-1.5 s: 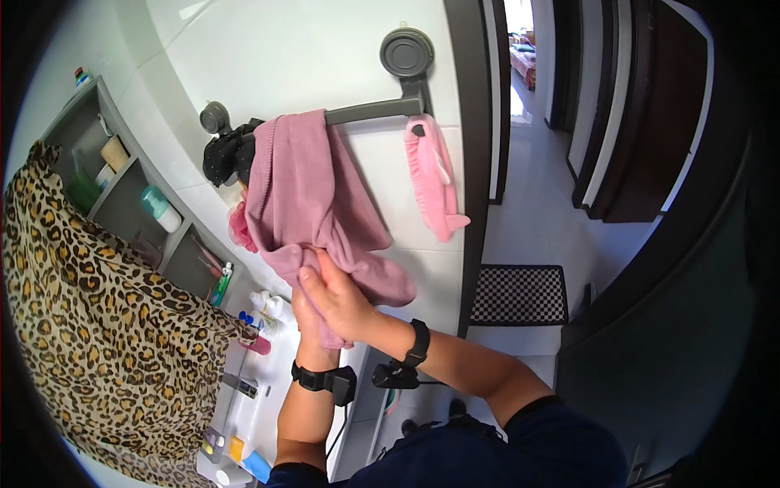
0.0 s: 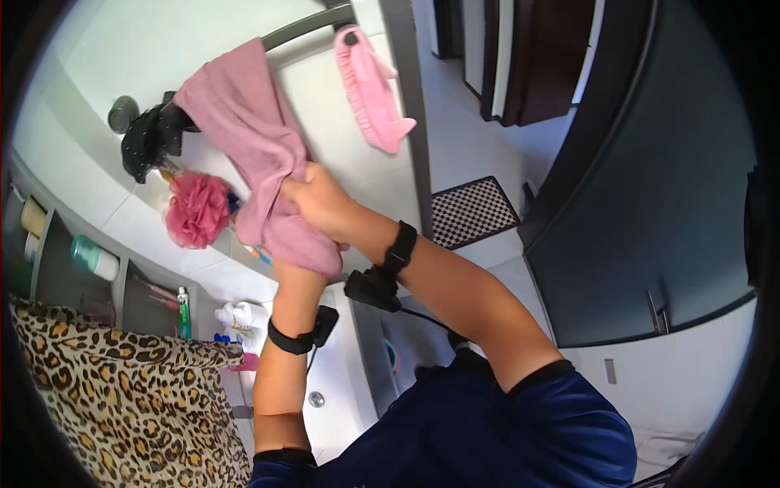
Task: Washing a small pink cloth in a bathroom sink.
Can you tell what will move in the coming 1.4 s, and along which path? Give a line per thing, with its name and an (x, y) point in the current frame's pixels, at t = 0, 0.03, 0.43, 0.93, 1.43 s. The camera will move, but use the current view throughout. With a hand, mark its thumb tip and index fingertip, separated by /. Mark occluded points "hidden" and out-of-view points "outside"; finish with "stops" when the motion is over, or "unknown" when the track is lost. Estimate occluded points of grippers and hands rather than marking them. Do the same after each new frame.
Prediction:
pink hand towel: (262, 159) (262, 158) (267, 175) (240, 170) (187, 254)
left hand: (326, 226)/(322, 219) (330, 228)/(326, 223) (277, 230)/(284, 212) (265, 214)/(261, 203) (372, 350)/(368, 343)
right hand: (271, 180)/(275, 190) (272, 179)/(277, 190) (318, 171)/(297, 174) (341, 268)/(327, 237) (539, 291)/(539, 280)

